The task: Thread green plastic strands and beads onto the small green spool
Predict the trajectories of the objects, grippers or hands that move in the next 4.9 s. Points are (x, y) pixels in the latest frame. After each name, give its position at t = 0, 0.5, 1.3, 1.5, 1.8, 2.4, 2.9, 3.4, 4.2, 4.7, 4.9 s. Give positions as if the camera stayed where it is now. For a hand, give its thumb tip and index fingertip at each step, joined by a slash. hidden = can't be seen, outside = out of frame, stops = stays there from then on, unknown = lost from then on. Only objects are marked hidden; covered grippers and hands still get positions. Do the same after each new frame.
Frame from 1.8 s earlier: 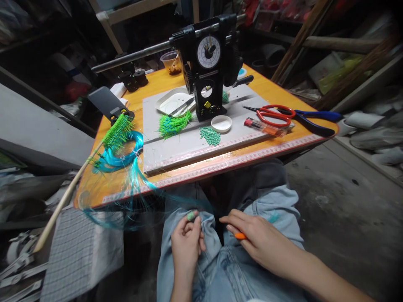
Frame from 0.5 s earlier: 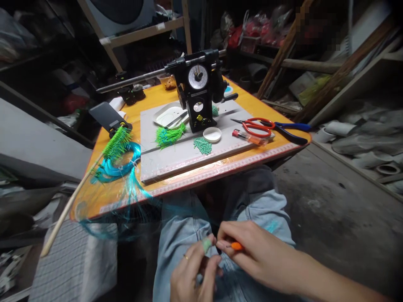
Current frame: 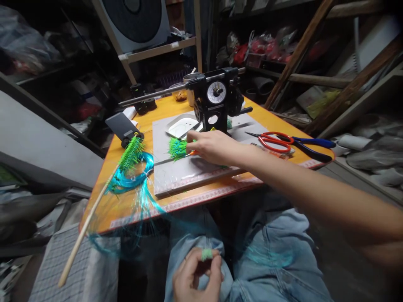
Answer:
orange-handled hook tool: (195, 153) (195, 155) (282, 281) (273, 254) (278, 250) (278, 252) (277, 252) (277, 254) stops
green plastic strand: hidden hidden (222, 233) (230, 243) (252, 236) (257, 239) (257, 241) (259, 242) (261, 244) stops
right hand: (194, 153)/(192, 155) (192, 156)/(190, 157) (241, 253)/(228, 250) (238, 258)/(229, 260) (245, 243)/(239, 248) (246, 250)/(243, 251) (245, 253)/(243, 254) (244, 253)/(242, 252) (243, 252)/(244, 253) (244, 254)/(247, 256) (245, 254)/(247, 257)

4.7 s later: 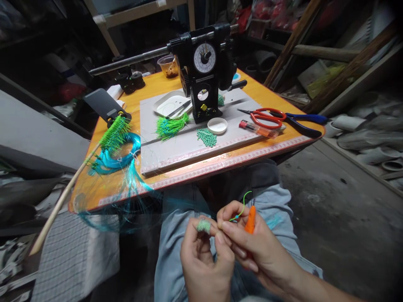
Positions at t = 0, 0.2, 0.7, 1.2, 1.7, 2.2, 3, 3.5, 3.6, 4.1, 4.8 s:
orange-handled hook tool: (251, 221) (250, 221) (250, 221) (250, 222) (254, 224) (258, 228) (254, 234) (256, 233) (257, 231) (253, 236) (264, 230)
green plastic strand: (239, 214) (239, 214) (236, 213) (239, 211) (237, 215) (238, 217) (239, 219) (240, 217) (241, 216) (237, 220) (236, 225)
left hand: (219, 227)/(218, 240) (218, 226)/(218, 241) (218, 227)/(217, 240) (217, 227)/(216, 240) (216, 228)/(215, 235) (214, 238)/(206, 226) (216, 235)/(210, 240) (217, 234)/(206, 232) (218, 233)/(204, 224) (221, 234)/(213, 232) (224, 234)/(222, 239)
right hand: (221, 221)/(226, 224) (222, 222)/(225, 224) (221, 222)/(222, 222) (221, 223)/(222, 223) (219, 225)/(221, 221) (222, 227)/(221, 232) (223, 226)/(223, 235) (226, 227)/(224, 235) (226, 225)/(226, 233) (224, 229)/(224, 236) (228, 223)/(223, 233)

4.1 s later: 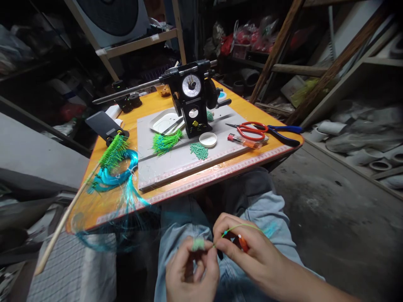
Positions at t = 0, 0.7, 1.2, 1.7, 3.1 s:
orange-handled hook tool: (243, 244) (252, 237) (250, 232) (246, 237) (252, 236)
left hand: (215, 244)/(208, 244) (218, 245)/(217, 250) (219, 246)/(215, 245) (213, 248)/(209, 255) (220, 243)/(210, 247)
right hand: (217, 239)/(217, 247) (220, 233)/(216, 243) (220, 234)/(214, 237) (214, 244)/(208, 238) (217, 237)/(217, 245)

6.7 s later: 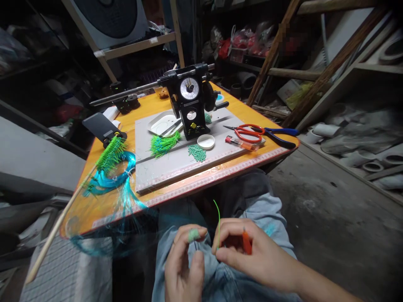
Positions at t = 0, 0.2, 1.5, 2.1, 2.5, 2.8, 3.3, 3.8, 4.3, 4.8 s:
orange-handled hook tool: (247, 243) (238, 248) (207, 159) (233, 199) (246, 216) (247, 218) (246, 225) (244, 222) (249, 220) (259, 228)
green plastic strand: (219, 221) (213, 218) (196, 212) (197, 225) (210, 230) (210, 232) (208, 234) (210, 231) (214, 233) (217, 239)
small green bead: hidden hidden hidden hidden (215, 224) (216, 225) (210, 232) hidden hidden hidden
left hand: (205, 245)/(210, 236) (212, 225)/(213, 222) (194, 213)/(192, 217) (193, 226)/(193, 240) (204, 237)/(203, 250) (203, 238)/(203, 251) (205, 238)/(204, 248) (209, 235)/(207, 242) (216, 234)/(208, 229) (216, 238)/(209, 230)
right hand: (213, 255)/(216, 258) (216, 255)/(214, 262) (198, 161)/(196, 164) (203, 203)/(206, 205) (215, 221)/(217, 219) (215, 222)/(219, 222) (211, 236)/(215, 230) (210, 232)/(211, 223) (221, 226)/(220, 232) (232, 237)/(231, 241)

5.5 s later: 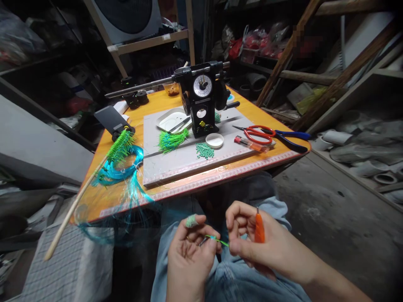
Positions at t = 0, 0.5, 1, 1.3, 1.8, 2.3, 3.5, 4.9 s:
orange-handled hook tool: (259, 232) (259, 230) (258, 230) (257, 227) (263, 243) (264, 251) (256, 240) (250, 256)
green plastic strand: (219, 241) (219, 241) (218, 240) (217, 237) (215, 230) (224, 236) (219, 232) (213, 231)
left hand: (219, 236)/(205, 221) (220, 236)/(204, 218) (221, 236)/(205, 218) (221, 234)/(204, 218) (208, 235)/(192, 215) (242, 291)/(209, 217) (215, 238)/(221, 239) (208, 228)/(209, 238)
right hand: (224, 253)/(229, 228) (225, 250)/(231, 228) (224, 246)/(231, 228) (220, 235)/(226, 227) (233, 228)/(224, 236) (245, 231)/(224, 227) (228, 236)/(225, 241) (217, 268)/(222, 283)

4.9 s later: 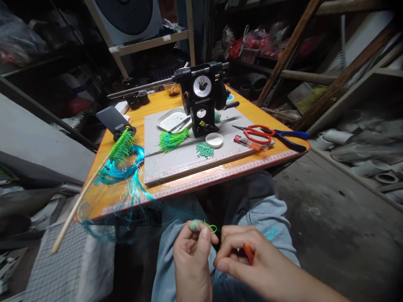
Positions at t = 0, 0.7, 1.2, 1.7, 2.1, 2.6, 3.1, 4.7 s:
orange-handled hook tool: (249, 253) (221, 232) (227, 234) (234, 246) (231, 242) (217, 230) (227, 239) hidden
green plastic strand: (212, 228) (213, 228) (216, 232) (217, 240) (217, 236) (210, 224) (208, 229) (209, 225)
left hand: (208, 225)/(209, 235) (211, 227)/(208, 232) (214, 229)/(212, 239) (217, 232)/(213, 239) (219, 233)/(214, 241) (206, 224)/(207, 231) (205, 223)/(203, 236) (199, 231)/(198, 244)
right hand: (216, 264)/(221, 277) (224, 241)/(219, 253) (227, 234)/(213, 229) (233, 246)/(215, 238) (233, 242)/(214, 233) (228, 236)/(208, 225) (218, 240)/(209, 239) (277, 146)/(279, 135)

